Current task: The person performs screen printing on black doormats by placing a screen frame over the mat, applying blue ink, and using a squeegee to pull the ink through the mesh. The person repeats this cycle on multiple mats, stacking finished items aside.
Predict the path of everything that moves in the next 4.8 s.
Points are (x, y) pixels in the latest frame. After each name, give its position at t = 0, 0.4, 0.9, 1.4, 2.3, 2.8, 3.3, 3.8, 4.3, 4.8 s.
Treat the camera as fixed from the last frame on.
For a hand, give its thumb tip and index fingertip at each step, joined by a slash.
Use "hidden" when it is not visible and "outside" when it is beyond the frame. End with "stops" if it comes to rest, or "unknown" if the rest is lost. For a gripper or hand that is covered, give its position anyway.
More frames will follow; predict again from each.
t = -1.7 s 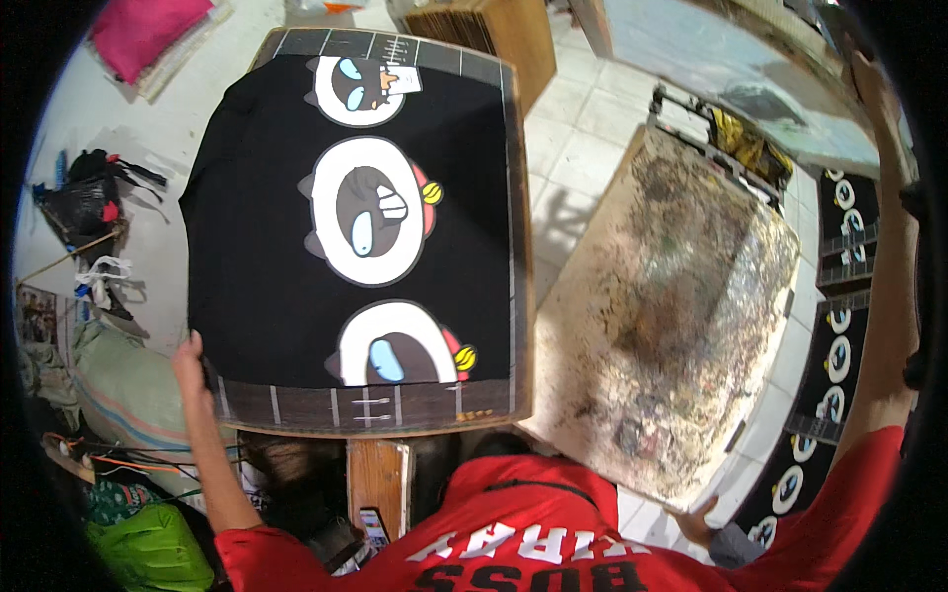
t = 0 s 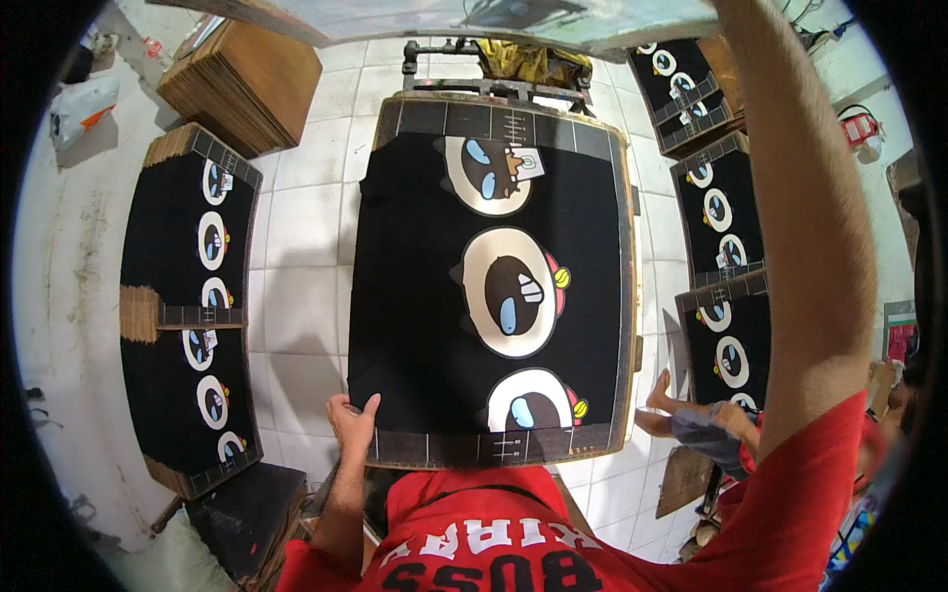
wooden screen printing frame: (496, 18) (433, 122) (448, 212) (445, 215) (438, 210) (436, 211) (430, 211) (435, 205) (439, 80) outside
wooden squeegee: hidden (603, 79) (499, 169) (474, 126) (495, 207) (499, 200) (480, 135) (525, 260) (653, 12) outside
black printed mat on a board: (496, 289) (465, 321) stops
left hand: (376, 397)/(348, 398) (192, 270)/(216, 229) (299, 318)/(308, 317) (320, 327)/(299, 333) (325, 328)/(302, 332) (327, 339)/(298, 339) (326, 339)/(298, 339) (319, 334)/(295, 329) (176, 305)/(164, 254) unknown

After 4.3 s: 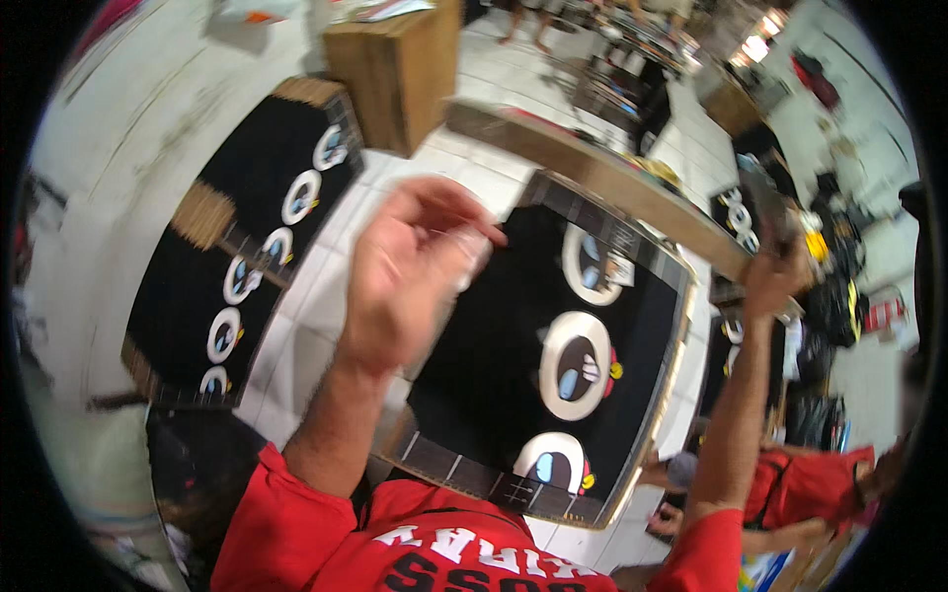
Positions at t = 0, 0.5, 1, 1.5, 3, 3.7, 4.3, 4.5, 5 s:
wooden screen printing frame: (615, 185) (668, 132) (604, 146) (512, 275) (520, 278) (514, 280) (510, 275) (508, 274) (512, 286)
wooden squeegee: (766, 200) (804, 133) (757, 169) (572, 356) (513, 361) (507, 364) (498, 359) (497, 358) (505, 370)
curved metal support arm: hidden hidden hidden hidden (578, 434) (578, 434) (578, 434) (579, 435) (628, 448)
left hand: (472, 238)/(471, 194) (153, 548)/(168, 547) (452, 368)/(471, 339) (478, 297)/(482, 301) (462, 360)/(445, 332) (465, 348)/(449, 323) (455, 331)/(446, 315) (456, 332)/(444, 313) (474, 338)/(455, 312)
right hand: (771, 224)/(786, 215) (808, 163)/(821, 159) (750, 184)/(774, 185) (576, 339)/(590, 333) (586, 388)/(580, 386) (602, 386)/(578, 375) (533, 419)/(529, 418) (569, 417)/(566, 416) (707, 416)/(703, 412)

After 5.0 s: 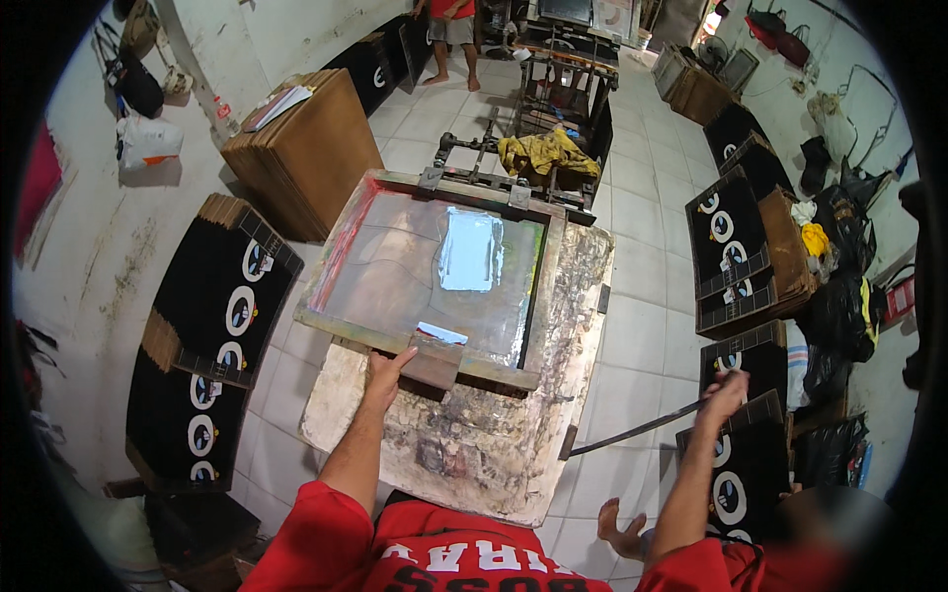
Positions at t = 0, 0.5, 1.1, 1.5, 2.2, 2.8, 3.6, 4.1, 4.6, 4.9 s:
wooden screen printing frame: (437, 274) (429, 273) (430, 270) (421, 263) stops
wooden squeegee: (434, 358) (435, 356) (448, 358) (451, 343) stops
bundle of black printed mats on boards: (225, 296) (225, 296) (225, 296) (225, 296) (225, 296) (225, 296) (252, 318) (253, 317) (269, 298) (261, 291)
curved metal support arm: (640, 429) (499, 417) hidden hidden hidden hidden hidden hidden hidden hidden
left hand: (414, 351)/(393, 332) (425, 350)/(409, 338) (430, 363)/(410, 360) (275, 415)/(272, 411) (188, 387)/(182, 398) (174, 393)/(169, 405) (187, 414)/(182, 419) (188, 416)/(182, 414) (173, 373)/(158, 376) (213, 317)/(196, 303)
right hand: (737, 368)/(731, 369) (519, 397)/(527, 393) (556, 352)/(575, 334) (332, 292)/(337, 271) (256, 232)/(247, 212) (274, 216)/(262, 211) (292, 213)/(285, 214) (301, 209)/(296, 212) (319, 198)/(314, 201) (322, 201)/(314, 201)

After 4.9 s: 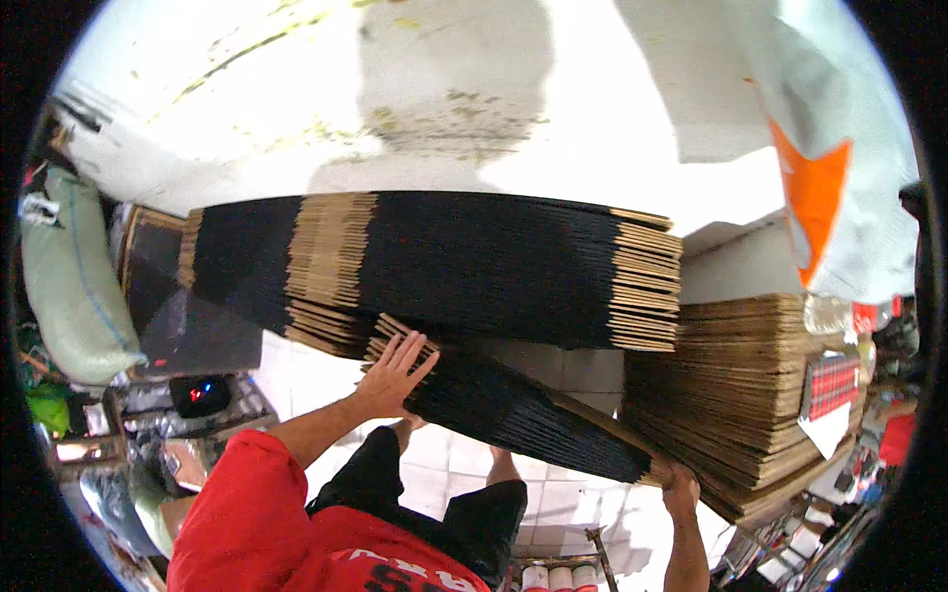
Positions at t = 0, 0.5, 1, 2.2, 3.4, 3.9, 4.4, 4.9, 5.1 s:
bundle of black printed mats on boards: (518, 414) (526, 421) (520, 429) (506, 434) (421, 514) (374, 543) (371, 543) (364, 548) (352, 543)
left hand: (421, 417)/(432, 353) (395, 399)/(405, 364) (385, 421)/(397, 387) (377, 525)/(385, 492) (454, 551)/(475, 531) (475, 581)/(488, 564) (473, 574)/(485, 559) (474, 565)/(483, 551) (476, 562)/(483, 549)
right hand: (667, 484)/(672, 466) (662, 481)/(668, 457) (665, 473)/(674, 439) (370, 493)/(371, 477) (312, 514)/(317, 504) (315, 528)/(320, 520) (313, 529)/(318, 525) (316, 545)/(322, 540) (315, 542)/(322, 536)

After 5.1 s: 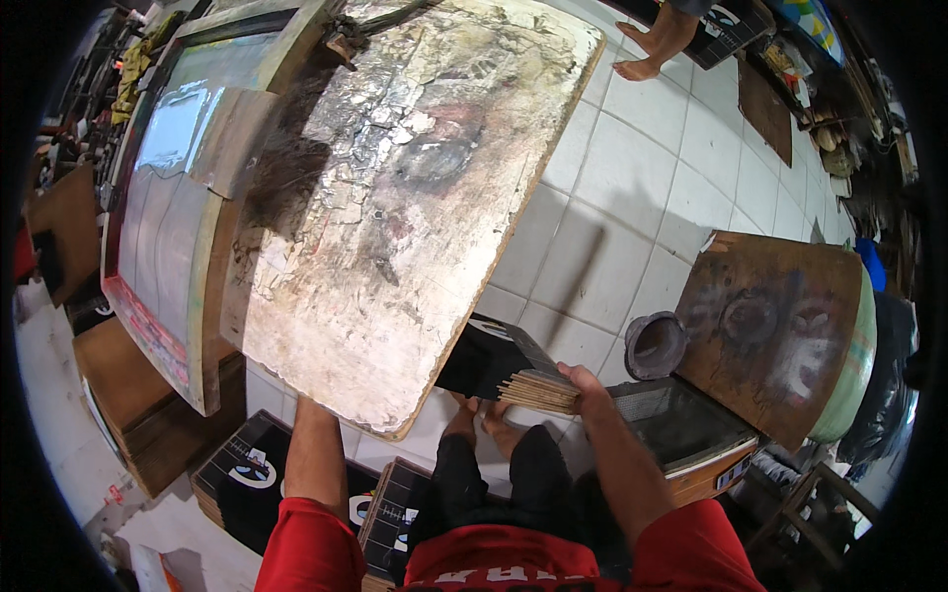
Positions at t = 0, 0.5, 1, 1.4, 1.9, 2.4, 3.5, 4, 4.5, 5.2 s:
bundle of black printed mats on boards: (486, 363) (509, 389) (523, 391) (539, 409) hidden hidden hidden hidden hidden hidden
white jar of blue ink: hidden hidden hidden hidden (403, 133) (418, 100) (126, 139) (131, 197) (140, 208) (127, 219)
blue utility knife: hidden hidden hidden hidden (411, 134) hidden (103, 60) (123, 125) (172, 29) (155, 71)
left hand: (311, 324)/(311, 325) (397, 397)/(392, 389) (435, 406)/(435, 400) (445, 448)/(457, 447) (418, 561)/(442, 561) outside (149, 144)/(77, 196) (143, 194)/(84, 233) (161, 201)/(99, 246) (147, 208)/(91, 253)
right hand: (557, 364)/(545, 363) (577, 327)/(579, 335) (662, 136)/(661, 142) (625, 127)/(626, 133) (462, 112)/(456, 102) (424, 103)/(405, 88) (106, 53)/(95, 62) (112, 97)/(121, 113) (171, 3)/(176, 18) (163, 58)/(156, 63)

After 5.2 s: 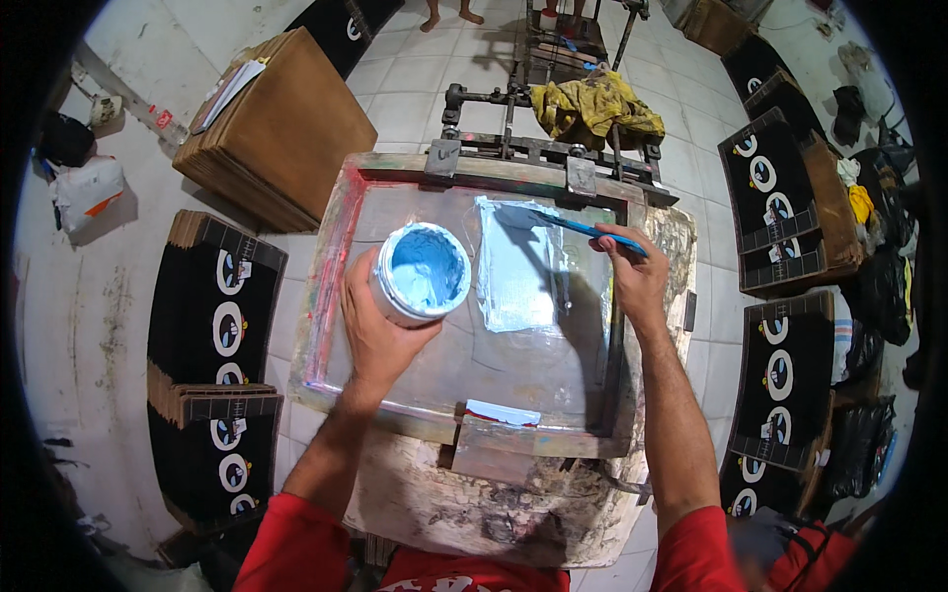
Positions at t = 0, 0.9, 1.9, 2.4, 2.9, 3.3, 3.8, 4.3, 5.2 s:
white jar of blue ink: (422, 274) (719, 389) (553, 387) hidden hidden hidden hidden (553, 386) hidden
blue utility knife: (588, 231) (769, 399) (559, 407) hidden hidden hidden hidden (552, 407) hidden
spray bottle: hidden hidden hidden hidden (711, 375) (667, 270) (715, 404) (539, 427) hidden
left hand: (438, 314)/(375, 251) (701, 432)/(694, 349) (484, 539)/(460, 525) (483, 536)/(448, 521) (520, 511)/(461, 486) (524, 506)/(467, 482) (514, 517)/(456, 490) (486, 532)/(457, 513) (419, 472)/(413, 447)
right hand: (603, 242)/(598, 229) (696, 451)/(691, 382) (567, 401)/(577, 378) (548, 439)/(550, 420) (706, 369)/(702, 353) (656, 266)/(644, 264) (707, 403)/(708, 394) (549, 442)/(543, 430) (538, 474)/(537, 452)

